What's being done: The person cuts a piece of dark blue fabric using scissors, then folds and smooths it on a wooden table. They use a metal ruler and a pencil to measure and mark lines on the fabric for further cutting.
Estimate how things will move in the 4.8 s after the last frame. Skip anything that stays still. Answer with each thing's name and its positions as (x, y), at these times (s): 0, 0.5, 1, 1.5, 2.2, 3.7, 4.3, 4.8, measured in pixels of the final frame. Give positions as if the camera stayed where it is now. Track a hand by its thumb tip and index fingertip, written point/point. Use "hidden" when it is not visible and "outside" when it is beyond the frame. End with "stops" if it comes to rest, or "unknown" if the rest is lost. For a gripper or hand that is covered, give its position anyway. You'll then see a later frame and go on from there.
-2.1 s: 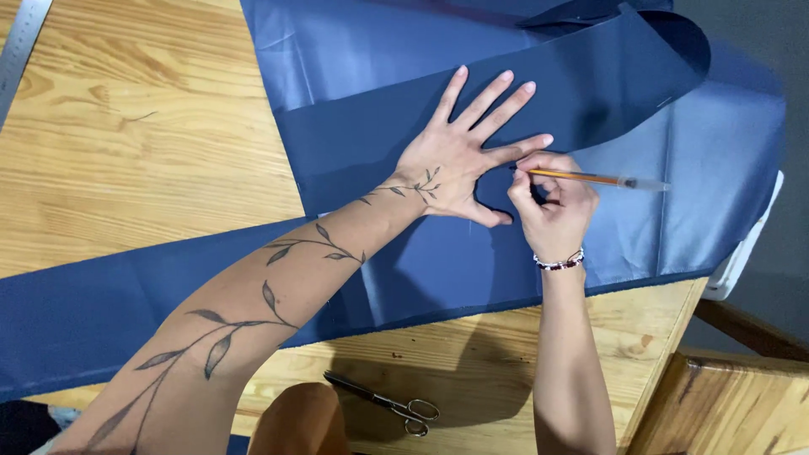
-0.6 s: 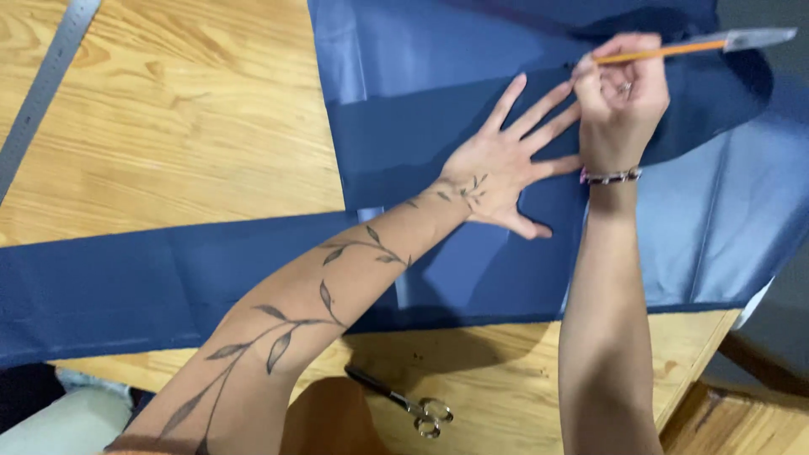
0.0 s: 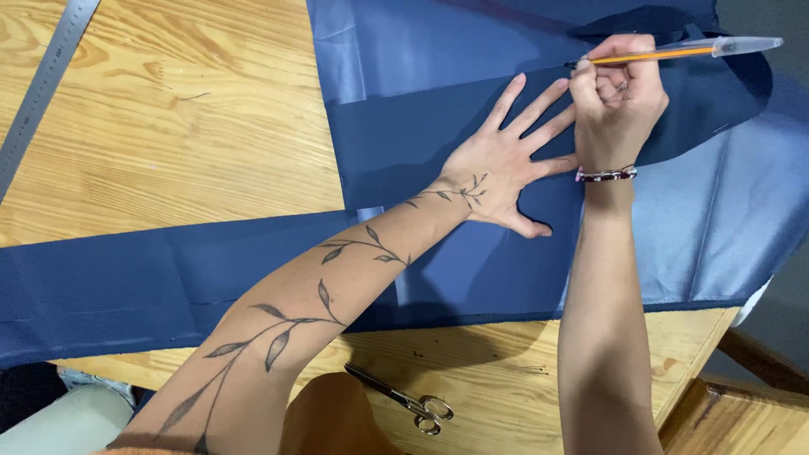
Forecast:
orange pen with clear cap: (674, 53) (676, 53) (711, 54) (716, 66) (566, 400) (595, 388) stops
dark blue fabric strip: (556, 124) (556, 124) (556, 124) (556, 124) (556, 124) (556, 124) (601, 118) (554, 118)
left hand: (553, 240)/(595, 155) (553, 240)/(594, 157) (553, 239)/(599, 154) (551, 242)/(605, 158) (559, 246)/(613, 162) (554, 238)/(616, 164) (569, 201)/(617, 121) (601, 105)/(571, 102)
right hand: (587, 61)/(595, 58) (591, 63)/(600, 60) (615, 61)/(631, 61) (635, 67)/(652, 72) (579, 392)/(575, 392) (541, 389)/(545, 385) (642, 138)/(717, 116) (547, 153)/(562, 152)

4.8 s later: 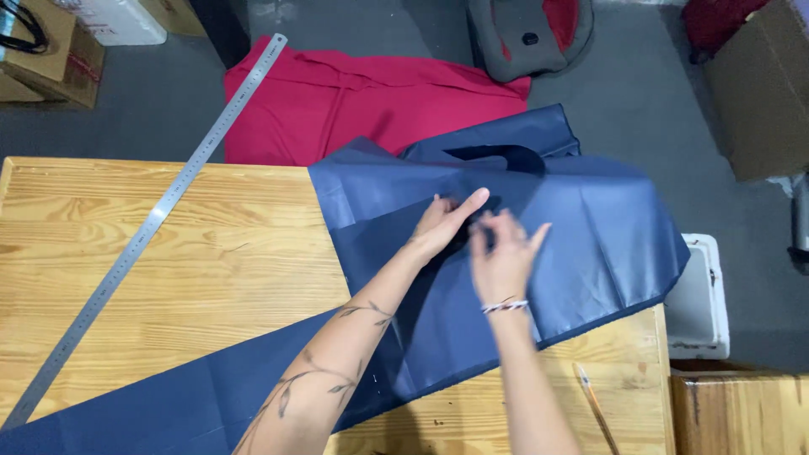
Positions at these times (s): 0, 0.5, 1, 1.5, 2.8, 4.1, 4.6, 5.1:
dark blue fabric strip: (474, 212) (267, 280) (180, 324) (187, 314) (200, 290) stops
long metal ruler: (157, 217) (157, 217) (157, 217) (157, 217) (157, 217) (156, 249) (64, 254) (467, 242)
left hand: (488, 195)/(479, 200) (218, 322)/(213, 300) (109, 397)/(102, 398) (109, 386)/(73, 388) (282, 401)/(229, 378) (94, 372)/(80, 357) (126, 218)/(90, 224) (371, 222)/(325, 219)
right hand: (474, 230)/(481, 226) (466, 295)/(493, 262) (455, 319)/(482, 283) (461, 341)/(486, 301) (592, 299)/(625, 272) (437, 325)/(461, 283) (427, 328)/(449, 293) (422, 336)/(443, 299)

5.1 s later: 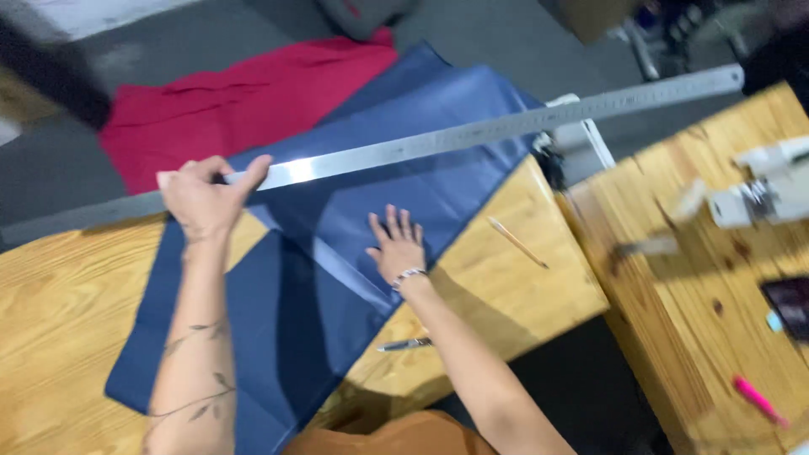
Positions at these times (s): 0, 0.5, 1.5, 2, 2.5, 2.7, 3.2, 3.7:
long metal ruler: (360, 158) (417, 239) (455, 247) (467, 255) (457, 261) (456, 262) (450, 260) (435, 273)
left hand: (274, 163)/(240, 177) (435, 235)/(406, 219) (401, 170)/(377, 147) (412, 184)/(380, 151) (412, 191)/(372, 151) (412, 192)/(372, 150) (413, 192)/(380, 148) (410, 196)/(383, 155)
right hand: (370, 249)/(372, 215) (371, 256)/(373, 242) (501, 292)/(499, 274) (511, 288)/(503, 277) (486, 256)/(475, 242) (484, 253)/(479, 249) (517, 259)/(513, 254) (693, 243)/(685, 241)

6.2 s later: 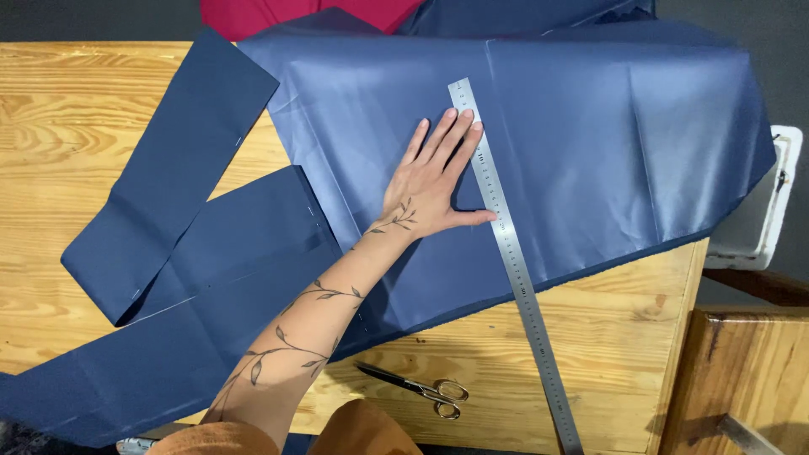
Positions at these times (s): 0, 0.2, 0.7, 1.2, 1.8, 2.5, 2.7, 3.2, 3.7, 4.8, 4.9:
orange pen with clear cap: hidden hidden hidden outside (640, 251) (600, 293) (600, 293) (596, 293) (594, 293) stops
long metal ruler: (521, 284) (521, 281) (524, 279) (525, 281) (519, 249) (516, 242) stops

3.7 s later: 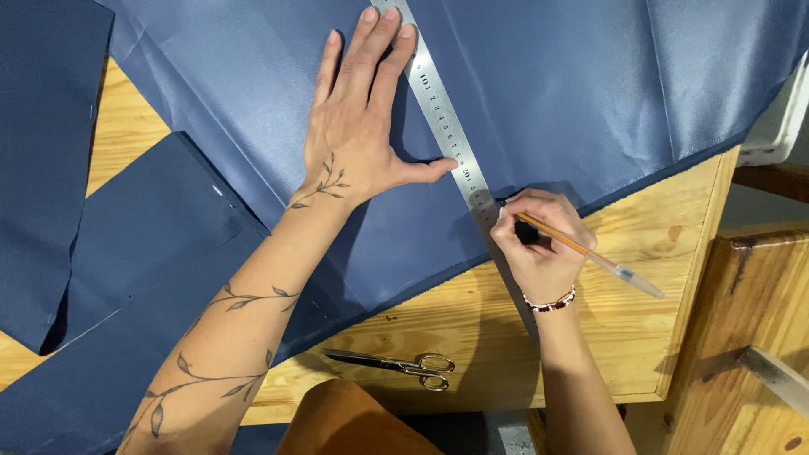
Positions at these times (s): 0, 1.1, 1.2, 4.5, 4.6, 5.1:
long metal ruler: (478, 197) (479, 197) (478, 197) (467, 238) (468, 249) (470, 246)
left hand: (463, 163)/(408, 29) (465, 165)/(410, 31) (465, 166)/(410, 31) (433, 164)/(381, 28) (433, 165)/(379, 34) (410, 115)/(390, 37)

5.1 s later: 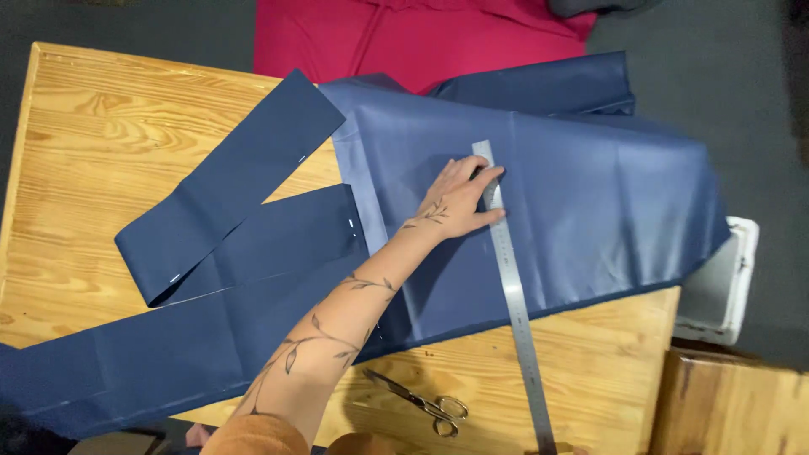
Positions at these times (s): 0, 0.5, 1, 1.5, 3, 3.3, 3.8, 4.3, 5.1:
orange pen with clear cap: hidden hidden hidden (477, 372) (555, 250) (553, 251) (555, 249) (548, 253) (545, 254)
long metal ruler: (518, 310) (505, 330) (396, 358) (406, 314) (417, 240) (417, 236) stops
left hand: (498, 217)/(498, 176) (475, 224)/(482, 187) (308, 306)/(304, 236) (209, 323)/(179, 308) (407, 294)/(373, 258) (413, 289)/(372, 251) (417, 286)/(380, 248) (419, 284)/(382, 246) (417, 285)/(386, 245)

